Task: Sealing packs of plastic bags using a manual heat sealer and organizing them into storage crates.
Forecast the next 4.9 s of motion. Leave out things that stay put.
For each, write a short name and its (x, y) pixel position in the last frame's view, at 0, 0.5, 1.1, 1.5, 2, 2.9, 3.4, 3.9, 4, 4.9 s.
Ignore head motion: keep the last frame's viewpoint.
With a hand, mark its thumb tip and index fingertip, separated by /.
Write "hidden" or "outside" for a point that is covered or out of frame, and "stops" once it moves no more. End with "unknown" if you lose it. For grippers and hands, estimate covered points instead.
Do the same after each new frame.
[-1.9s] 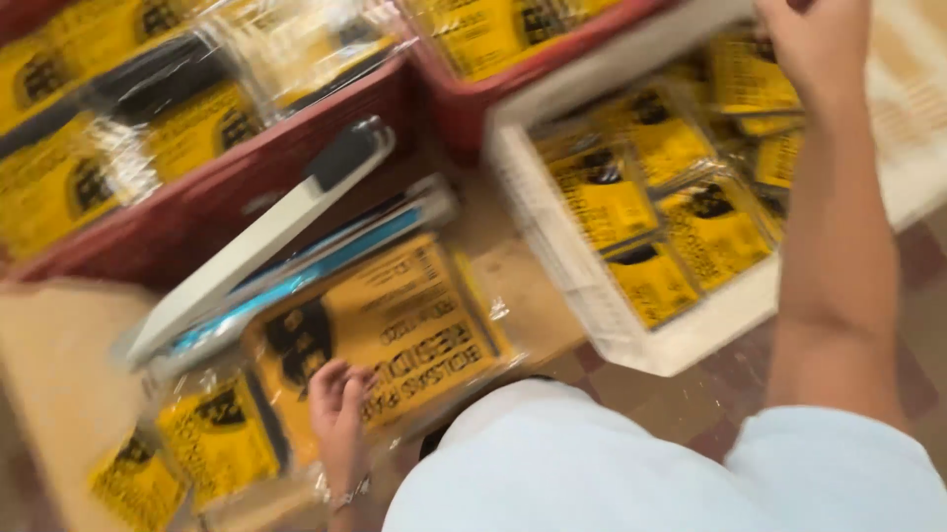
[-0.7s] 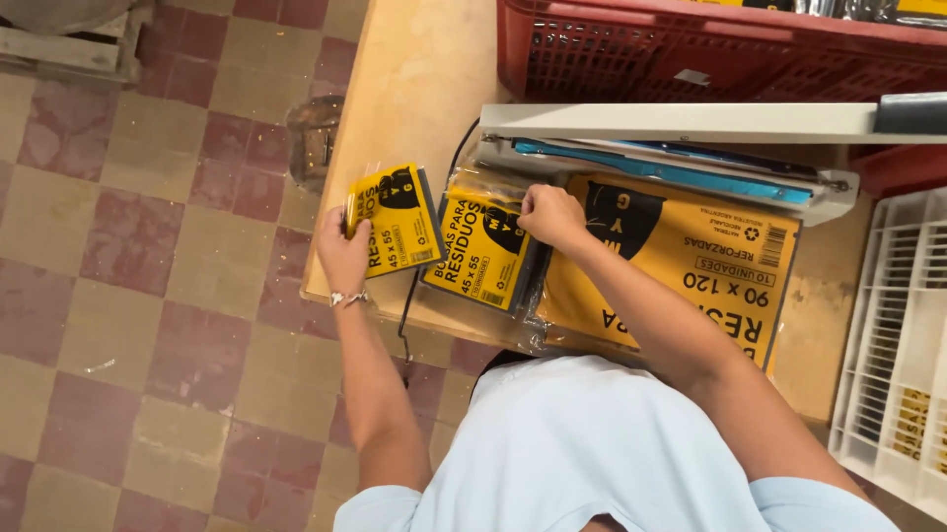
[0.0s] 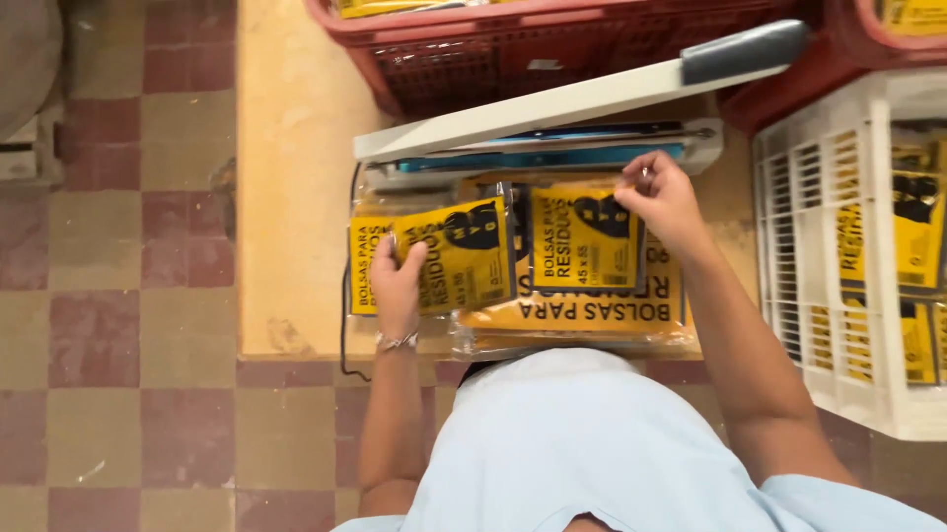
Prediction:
small yellow pack of bags: (451, 256) (480, 216) (479, 211) (478, 207) (477, 207) (478, 209) stops
small yellow pack of bags: (587, 236) (603, 204) (608, 192) (605, 192) (607, 189) (605, 197) stops
heat sealer lever arm: (584, 96) (584, 96) (584, 96) (584, 96) (584, 96) (549, 126) (536, 134) (526, 141) (527, 141) (539, 137)
left hand: (423, 250)/(407, 240) (431, 191)/(435, 193) (425, 180)/(427, 179) (427, 176)/(426, 175) (425, 176)/(424, 175) (614, 261)/(606, 211) (611, 250)/(601, 208) (618, 249)/(607, 203) (618, 252)/(606, 204) (460, 204)/(430, 197)
right hand: (616, 197)/(629, 174) (644, 142)/(661, 122) (554, 249)/(573, 189) (554, 250)/(572, 190) (557, 249)/(572, 188) (637, 80)/(663, 74) (627, 103)/(658, 105) (613, 107)/(646, 117) (608, 114)/(643, 115) (607, 114)/(646, 99)

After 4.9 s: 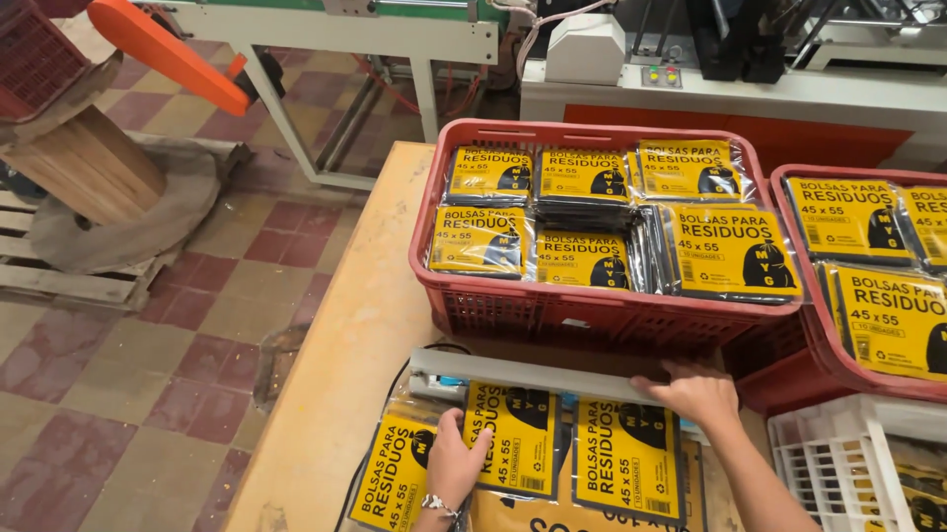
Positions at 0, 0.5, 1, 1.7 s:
heat sealer lever arm: (570, 380) (569, 379) (567, 379) (619, 372)
left hand: (490, 428)/(463, 414) (485, 428)/(483, 425) (493, 433)/(477, 419) (489, 458)/(491, 452)
right hand: (632, 377)/(667, 369) (633, 376)/(672, 385) (644, 372)/(667, 361) (633, 440)/(660, 441)

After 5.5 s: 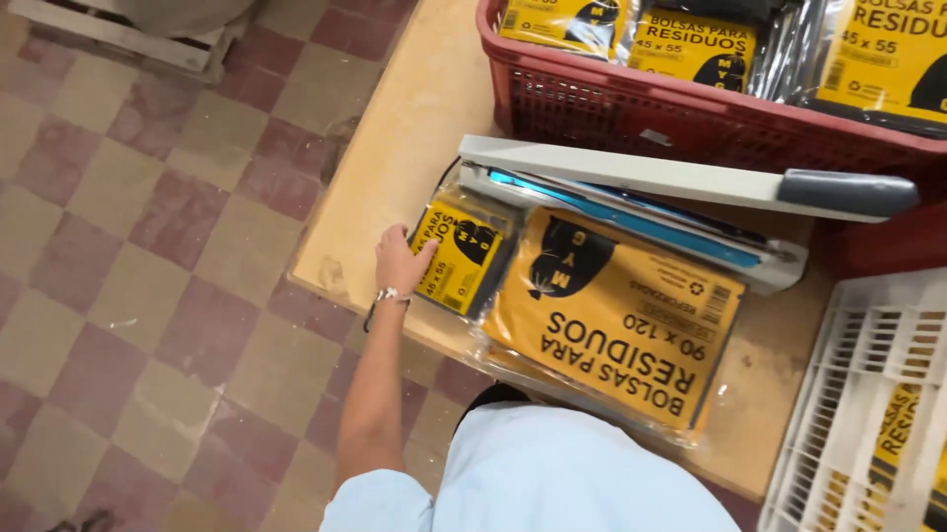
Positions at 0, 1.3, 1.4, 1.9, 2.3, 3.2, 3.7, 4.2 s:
heat sealer lever arm: (688, 177) (688, 177) (688, 177) (688, 177) (688, 177) (663, 185) (613, 208) (613, 205)
small yellow pack of bags: (459, 257) (544, 291) (541, 279) (544, 248) (544, 248) (546, 243) (543, 249) (549, 232)
small yellow pack of bags: hidden (624, 308) (632, 301) (643, 289) (645, 287) stops
left hand: (439, 243)/(410, 233) (519, 242)/(527, 240) (519, 230)/(525, 232) (513, 205)/(515, 199) (514, 200)/(505, 198) (519, 193)/(502, 201) (509, 202)/(499, 203) (624, 297)/(625, 273)

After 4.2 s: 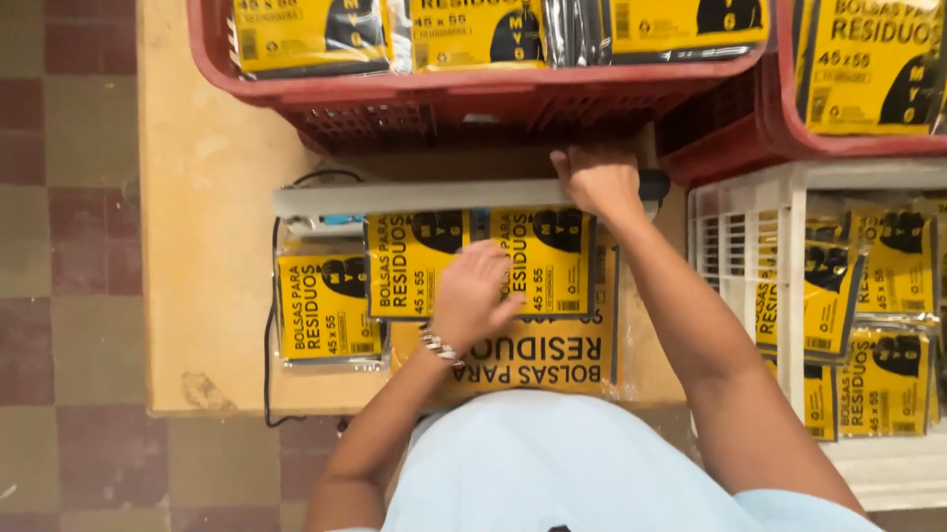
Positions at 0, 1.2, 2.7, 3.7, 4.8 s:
heat sealer lever arm: (473, 194) (482, 204) (488, 185) (508, 117) (508, 117)
small yellow pack of bags: (417, 265) (417, 265) (425, 270) (421, 323) outside
small yellow pack of bags: (542, 262) (542, 262) (542, 262) (521, 272) outside
left hand: (518, 294)/(510, 269) (558, 330)/(551, 282) (390, 265)/(363, 252) (386, 330)/(388, 304) outside
right hand: (554, 162)/(574, 177) (517, 189)/(566, 180) (519, 191)/(565, 186) (553, 291)/(564, 264) outside

